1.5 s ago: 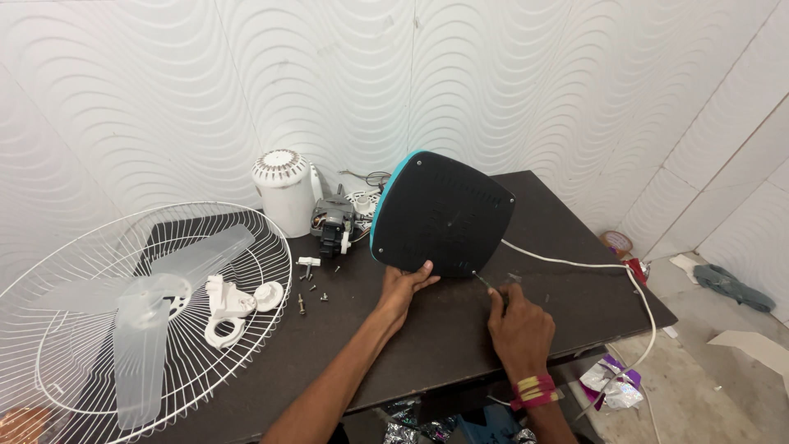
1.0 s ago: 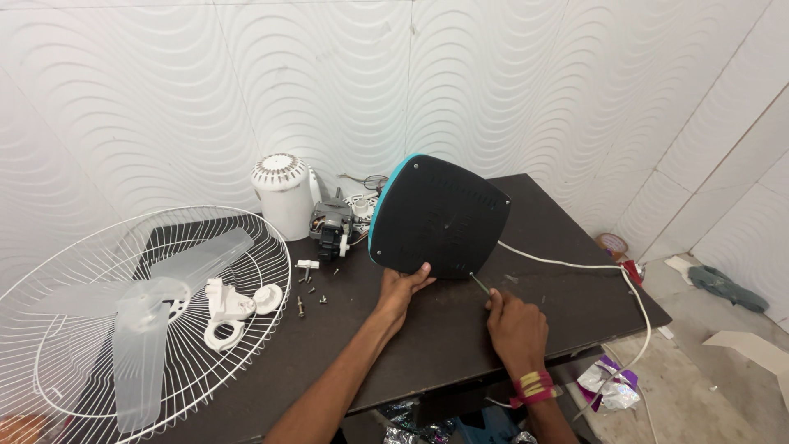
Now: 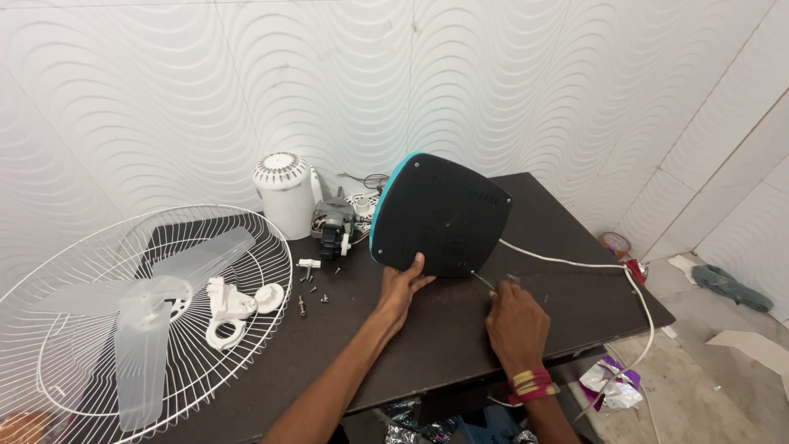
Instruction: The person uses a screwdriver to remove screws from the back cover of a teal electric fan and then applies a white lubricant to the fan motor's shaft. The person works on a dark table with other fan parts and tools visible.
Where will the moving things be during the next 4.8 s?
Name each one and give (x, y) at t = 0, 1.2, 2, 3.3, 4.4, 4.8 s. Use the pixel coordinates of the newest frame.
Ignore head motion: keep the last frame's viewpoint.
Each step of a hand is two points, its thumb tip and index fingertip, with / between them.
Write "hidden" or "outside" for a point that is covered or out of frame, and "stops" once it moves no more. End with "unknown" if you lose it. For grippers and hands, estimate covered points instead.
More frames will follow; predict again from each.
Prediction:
teal fan base with black bottom cover: (440, 216) (441, 216) (481, 251) (540, 196) stops
green-handled screwdriver: (493, 291) (496, 285) (497, 258) (506, 264) (438, 281) (439, 278)
left hand: (422, 253)/(413, 250) (424, 255)/(418, 250) (447, 322)/(466, 288) (413, 281)/(408, 256) (347, 240)/(319, 220) (356, 247)/(306, 209)
right hand: (493, 292)/(499, 292) (504, 284)/(501, 308) (436, 298)/(510, 244) (512, 268)/(525, 271) (449, 259)/(450, 246) (458, 265)/(458, 259)

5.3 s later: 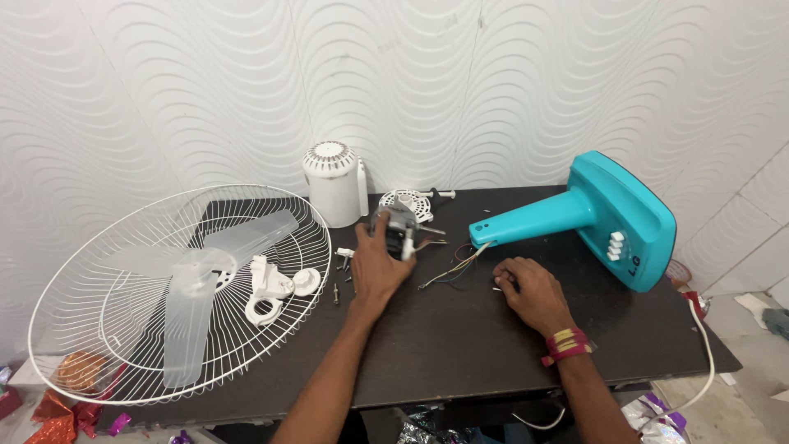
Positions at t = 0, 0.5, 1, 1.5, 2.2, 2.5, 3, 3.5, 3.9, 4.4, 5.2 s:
grey metal fan motor: (396, 229) (416, 240) (414, 244) (414, 244) (422, 243) (424, 244) (422, 244) (418, 243) (417, 247) (421, 251) (423, 252)
white plastic pin with black link arm: (438, 194) (438, 194) (438, 194) (434, 194) (468, 182) (487, 226) (489, 249) (487, 251) (495, 245) (484, 257) (488, 241)
left hand: (411, 256)/(385, 210) (425, 245)/(402, 220) (392, 238)/(390, 218) (394, 239)/(391, 221) (415, 247)/(398, 236) (413, 246)/(399, 236) (430, 267)/(399, 215) (422, 262)/(394, 223) (423, 262)/(392, 229) (425, 263)/(398, 232) (430, 265)/(405, 232)
right hand: (499, 278)/(500, 275) (498, 271)/(498, 267) (464, 239)/(463, 224) (442, 220)/(435, 199) (479, 194)/(483, 184) (498, 239)/(500, 219) (489, 261)/(503, 267) (488, 260)/(483, 236) (494, 249)/(493, 231) (482, 259)/(485, 240) (483, 264)/(482, 230)

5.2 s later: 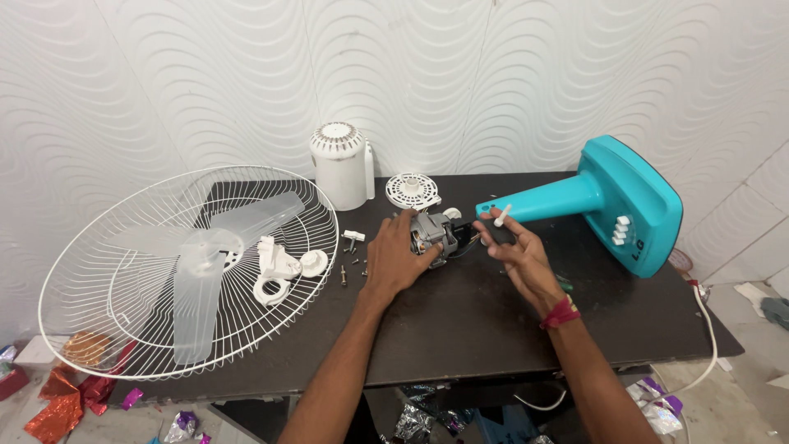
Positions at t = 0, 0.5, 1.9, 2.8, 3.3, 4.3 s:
white plastic pin with black link arm: (498, 224) (500, 228) (486, 262) (493, 238) (515, 234) (475, 247)
left hand: (439, 248)/(415, 214) (444, 247)/(414, 216) (439, 240)/(424, 211) (441, 240)/(424, 210) (445, 242)/(423, 210) (430, 227)/(409, 207)
right hand: (492, 247)/(491, 214) (499, 235)/(489, 219) (483, 249)/(481, 250) (530, 228)/(488, 230) (538, 220)/(510, 225) (481, 248)/(478, 242)

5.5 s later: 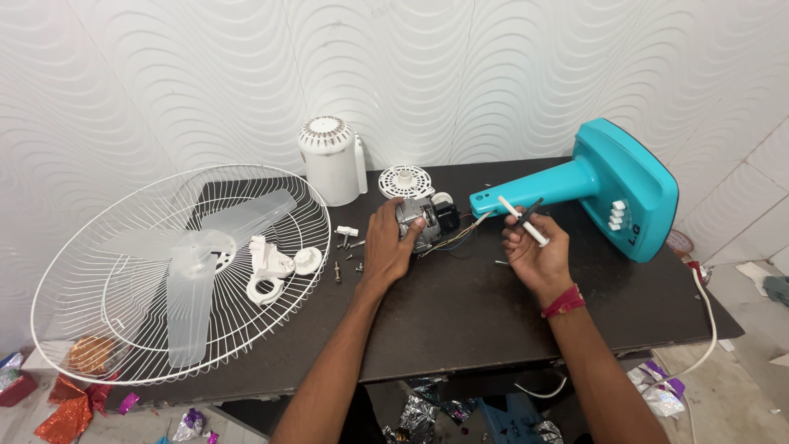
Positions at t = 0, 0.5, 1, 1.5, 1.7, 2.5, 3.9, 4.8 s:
white plastic pin with black link arm: (523, 220) (521, 221) (475, 242) (466, 249) (464, 249) (450, 249) (455, 229) (456, 239)
right hand: (534, 215)/(519, 212) (535, 215)/(519, 215) (478, 236)/(475, 232) (466, 242)/(461, 240) (465, 244)/(459, 239) (463, 246)/(460, 233) (463, 220)/(464, 216) (466, 235)/(469, 232)

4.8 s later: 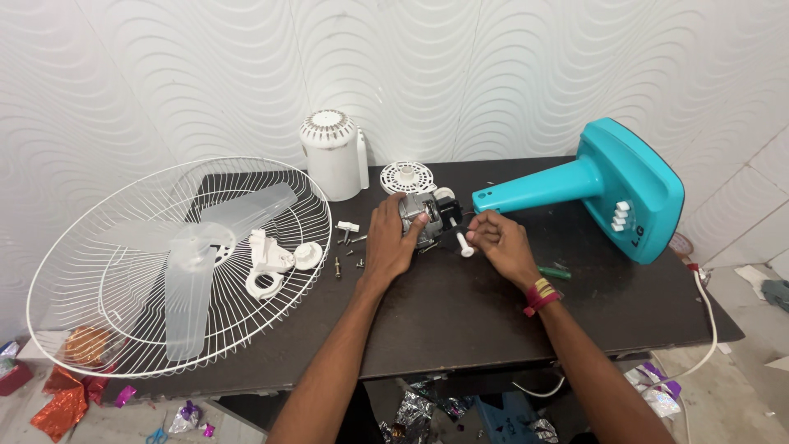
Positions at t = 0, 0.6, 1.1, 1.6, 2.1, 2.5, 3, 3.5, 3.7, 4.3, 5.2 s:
right hand: (470, 233)/(473, 231) (468, 230)/(470, 229) (469, 229)/(471, 224) (473, 227)/(470, 222) (471, 251)/(460, 233) (465, 255)/(451, 235) (462, 235)/(453, 227) (464, 230)/(454, 224) (462, 229)/(453, 225) (465, 224)/(462, 217) (470, 237)/(476, 215)

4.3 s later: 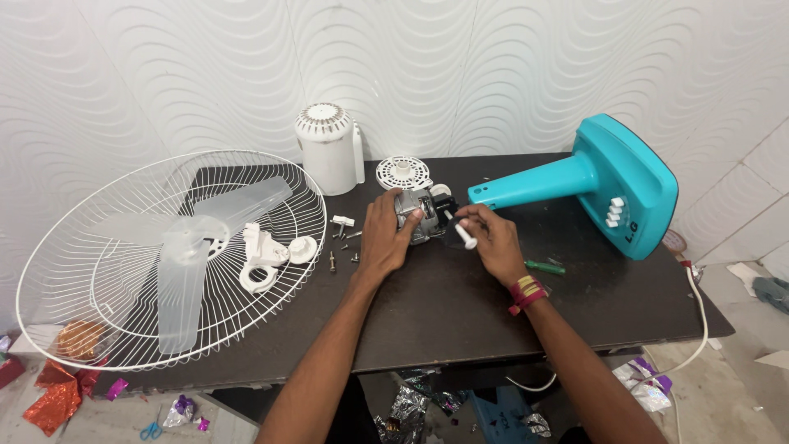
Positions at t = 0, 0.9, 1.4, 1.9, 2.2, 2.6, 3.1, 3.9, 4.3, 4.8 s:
right hand: (462, 220)/(458, 213) (466, 233)/(473, 211) (451, 240)/(471, 213) (463, 221)/(472, 205) (462, 221)/(472, 199) (470, 212)/(462, 193) (472, 211)/(466, 193) (471, 212)/(464, 194) (474, 220)/(472, 208) (471, 233)/(464, 222)

